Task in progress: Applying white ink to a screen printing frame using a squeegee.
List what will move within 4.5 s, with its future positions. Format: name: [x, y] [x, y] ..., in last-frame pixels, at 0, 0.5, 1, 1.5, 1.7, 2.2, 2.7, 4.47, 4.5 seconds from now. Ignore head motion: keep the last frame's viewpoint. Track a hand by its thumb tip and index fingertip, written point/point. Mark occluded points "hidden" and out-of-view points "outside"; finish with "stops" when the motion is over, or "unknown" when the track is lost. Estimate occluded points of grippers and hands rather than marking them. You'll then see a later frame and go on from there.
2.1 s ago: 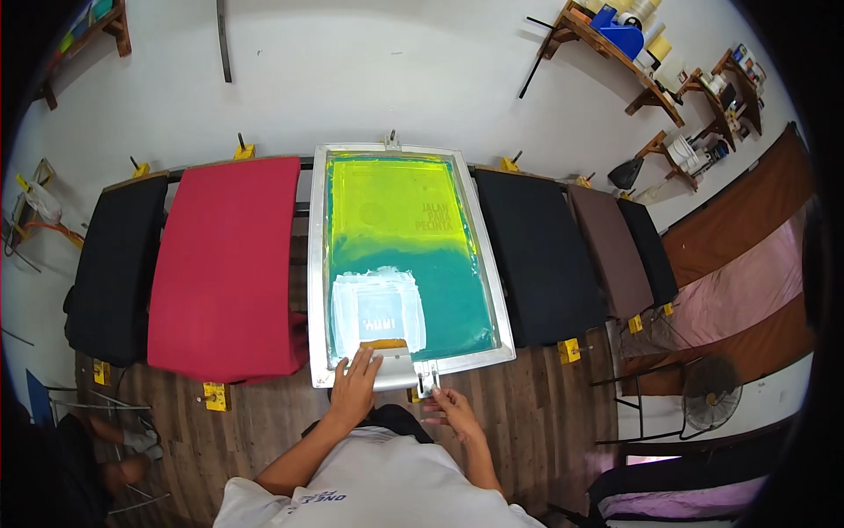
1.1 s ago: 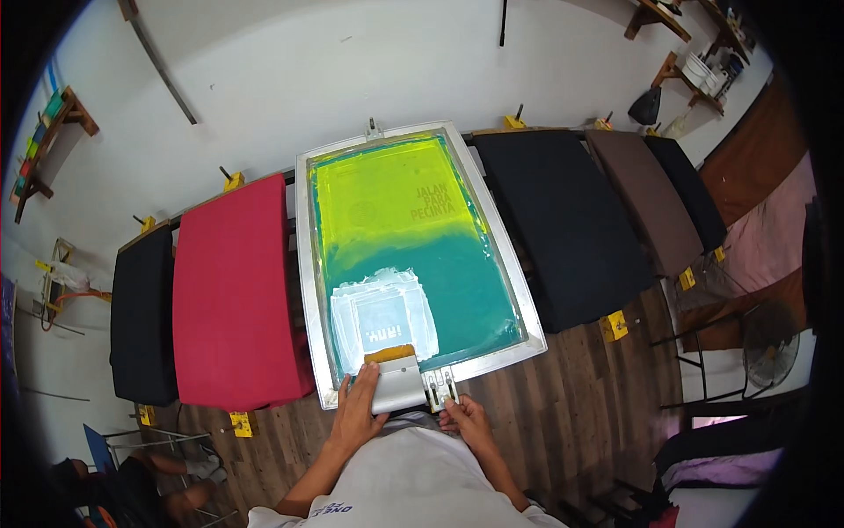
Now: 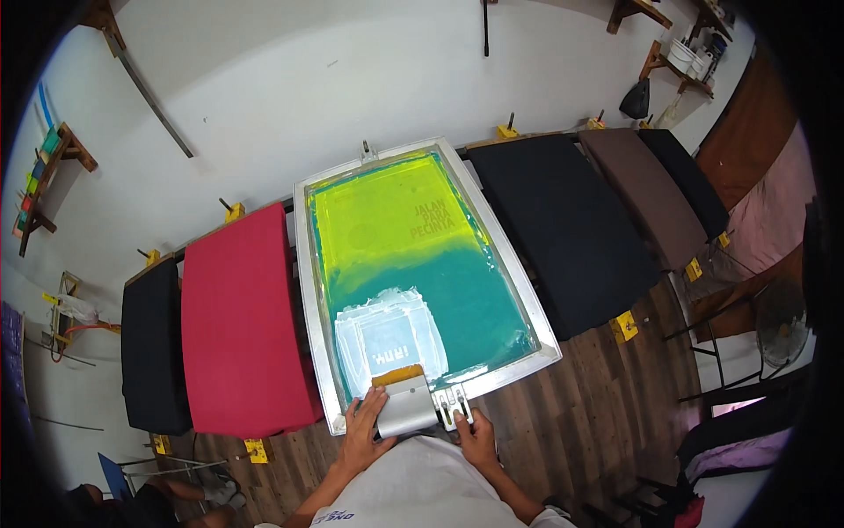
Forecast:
aluminum-handled squeegee with amber blade: [402, 401] [402, 401] [405, 402] [401, 401] [402, 401] [403, 401] [403, 402] [381, 372] [377, 365]
left hand: [396, 438]/[385, 395] [396, 440]/[385, 394] [400, 440]/[385, 394] [398, 441]/[384, 394] [398, 440]/[384, 394] [399, 440]/[388, 396] [399, 439]/[390, 397] [366, 387]/[379, 372] [360, 378]/[372, 365]
right hand: [456, 416]/[458, 423] [455, 410]/[457, 421] [454, 407]/[455, 419] [453, 407]/[453, 415] [453, 407]/[453, 416] [454, 405]/[453, 416] [454, 405]/[455, 418] [404, 369]/[395, 363] [398, 361]/[390, 355]

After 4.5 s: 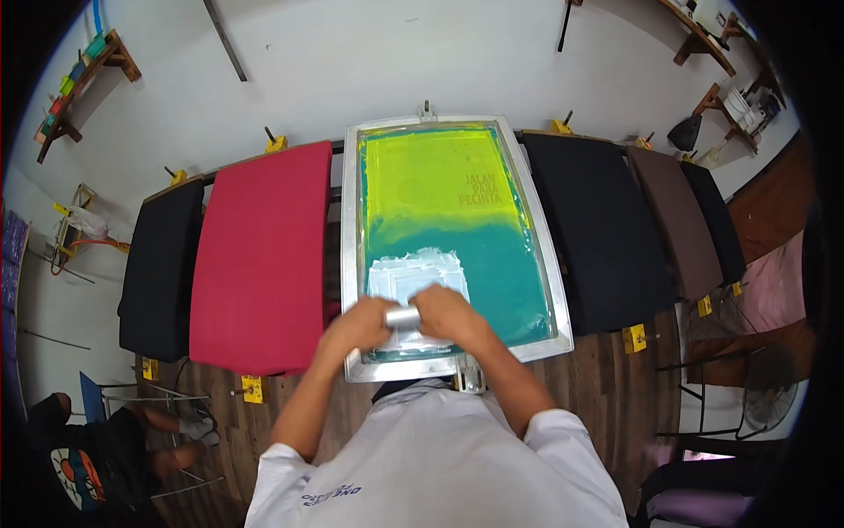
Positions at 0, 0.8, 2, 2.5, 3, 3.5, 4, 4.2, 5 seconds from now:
aluminum-handled squeegee with amber blade: [402, 319] [381, 336] [426, 325] [401, 327] [419, 333] [414, 336] [407, 310] [419, 342] [412, 299]
left hand: [383, 330]/[397, 319] [364, 348]/[383, 326] [410, 330]/[430, 319] [380, 347]/[403, 315] [393, 356]/[419, 320] [397, 353]/[416, 322] [389, 323]/[405, 300] [401, 361]/[418, 329] [390, 311]/[405, 284]
right hand: [424, 320]/[417, 312] [403, 341]/[399, 329] [453, 330]/[446, 319] [420, 330]/[414, 315] [437, 343]/[425, 325] [435, 338]/[425, 325] [428, 311]/[418, 303] [441, 338]/[427, 330] [434, 294]/[420, 288]

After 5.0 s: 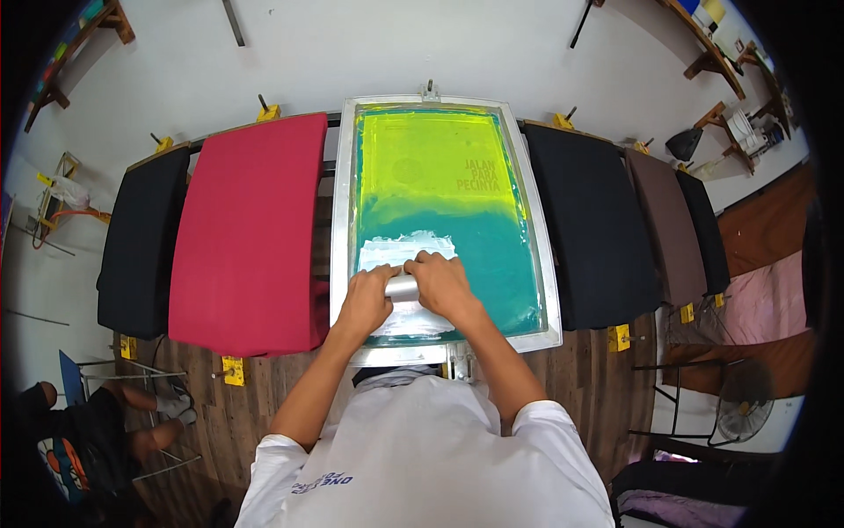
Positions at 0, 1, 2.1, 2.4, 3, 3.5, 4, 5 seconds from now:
aluminum-handled squeegee with amber blade: [402, 285] [408, 337] [402, 325] [400, 317] [379, 302] [385, 331] [397, 343] [404, 321]
left hand: [379, 297]/[396, 269] [388, 355]/[407, 320] [376, 343]/[403, 308] [375, 328]/[401, 298] [356, 314]/[378, 284] [363, 347]/[384, 314] [369, 360]/[395, 323] [380, 345]/[398, 312]
right hand: [425, 282]/[410, 275] [433, 338]/[418, 324] [427, 332]/[416, 316] [426, 320]/[413, 304] [402, 304]/[392, 288] [409, 328]/[398, 318] [420, 350]/[407, 330] [426, 334]/[413, 313]

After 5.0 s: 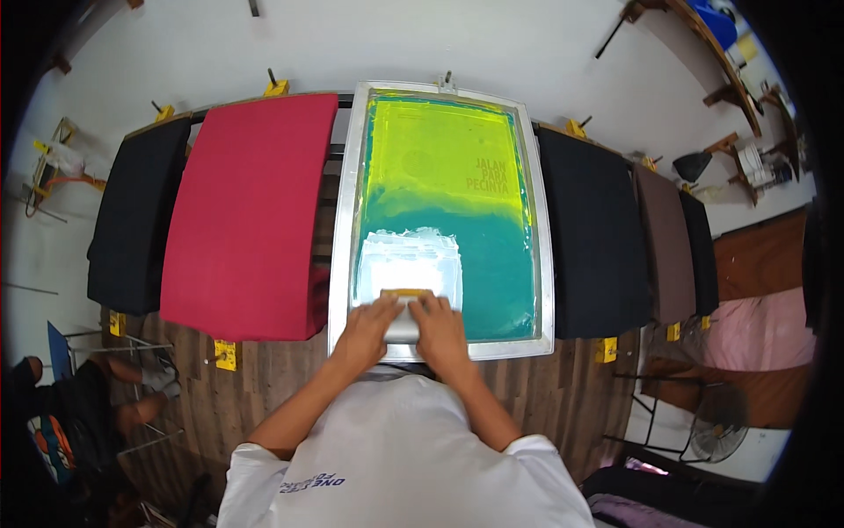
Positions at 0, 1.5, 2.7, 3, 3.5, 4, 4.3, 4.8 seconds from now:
aluminum-handled squeegee with amber blade: [404, 317] [404, 303] [401, 334] [403, 338] [403, 265] [401, 338] [410, 294] [410, 331]
left hand: [378, 338]/[398, 307] [376, 326]/[399, 293] [373, 355]/[400, 322] [376, 363]/[399, 328] [378, 274]/[401, 255] [379, 347]/[398, 320] [388, 301]/[409, 282] [388, 338]/[408, 317]
right hand: [423, 331]/[413, 309] [420, 316]/[412, 294] [417, 344]/[410, 323] [421, 349]/[409, 326] [422, 276]/[413, 262] [420, 348]/[409, 326] [432, 298]/[420, 283] [433, 337]/[419, 318]

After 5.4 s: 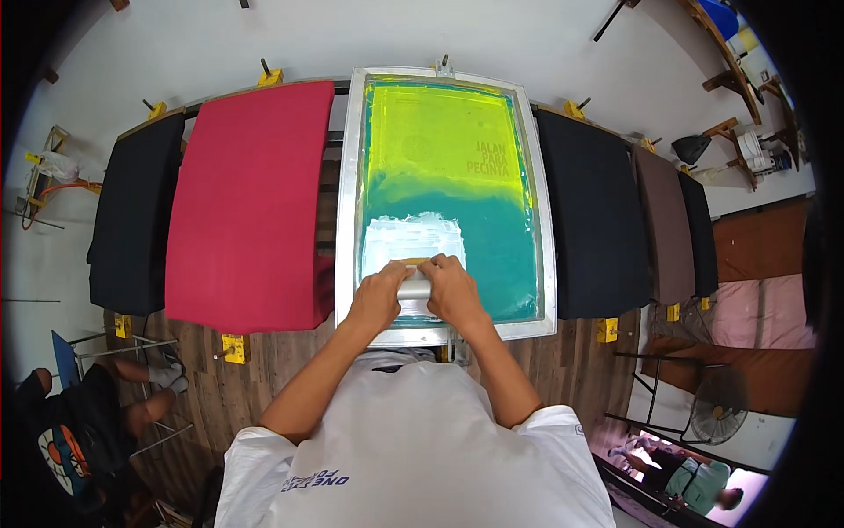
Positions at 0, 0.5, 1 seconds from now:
aluminum-handled squeegee with amber blade: [414, 285] [416, 318] [417, 327]
left hand: [393, 291]/[411, 272] [393, 325]/[413, 310] [390, 346]/[411, 316]
right hand: [435, 295]/[423, 269] [440, 324]/[427, 307] [436, 336]/[425, 311]

